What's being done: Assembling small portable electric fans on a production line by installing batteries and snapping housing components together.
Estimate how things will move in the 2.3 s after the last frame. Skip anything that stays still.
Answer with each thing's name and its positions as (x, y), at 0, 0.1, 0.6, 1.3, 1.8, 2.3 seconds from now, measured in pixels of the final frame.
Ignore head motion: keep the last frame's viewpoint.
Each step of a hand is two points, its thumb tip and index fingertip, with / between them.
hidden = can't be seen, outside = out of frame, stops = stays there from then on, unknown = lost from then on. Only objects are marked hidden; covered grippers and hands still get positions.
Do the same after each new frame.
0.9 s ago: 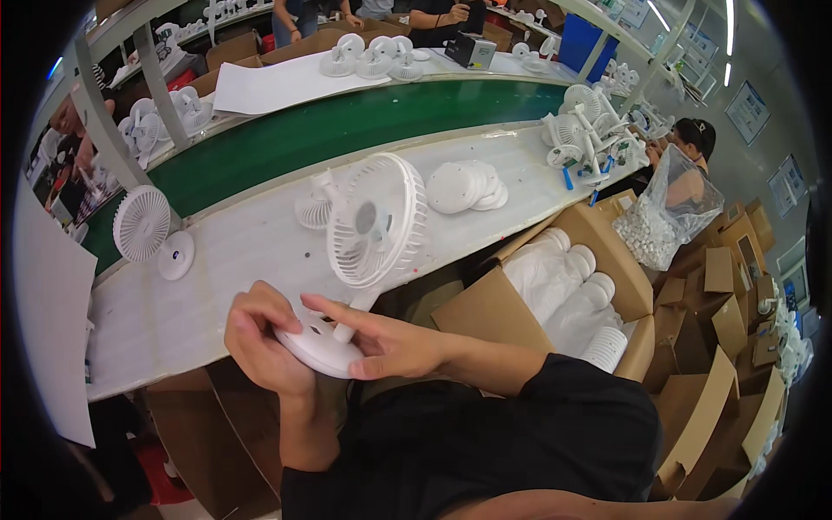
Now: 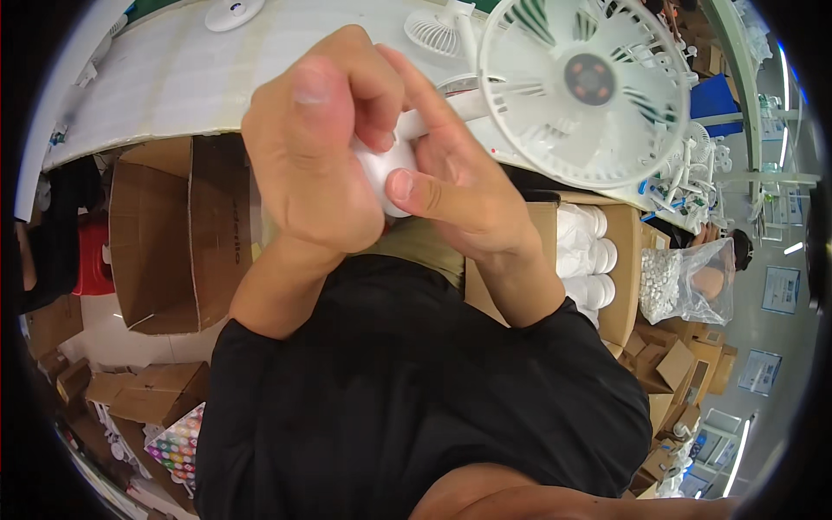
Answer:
small white desk fan: (526, 110) (529, 106) (491, 129) (484, 169) (503, 196) (459, 149)
left hand: (293, 69)/(379, 122) (301, 104)/(381, 145) (289, 120)/(369, 163) (242, 87)/(383, 98) (198, 203)/(387, 115) (277, 112)/(322, 120)
right hand: (380, 196)/(369, 65) (382, 201)/(374, 67) (367, 224)/(356, 86) (377, 297)/(371, 78) (380, 317)/(421, 107) (338, 265)/(326, 150)

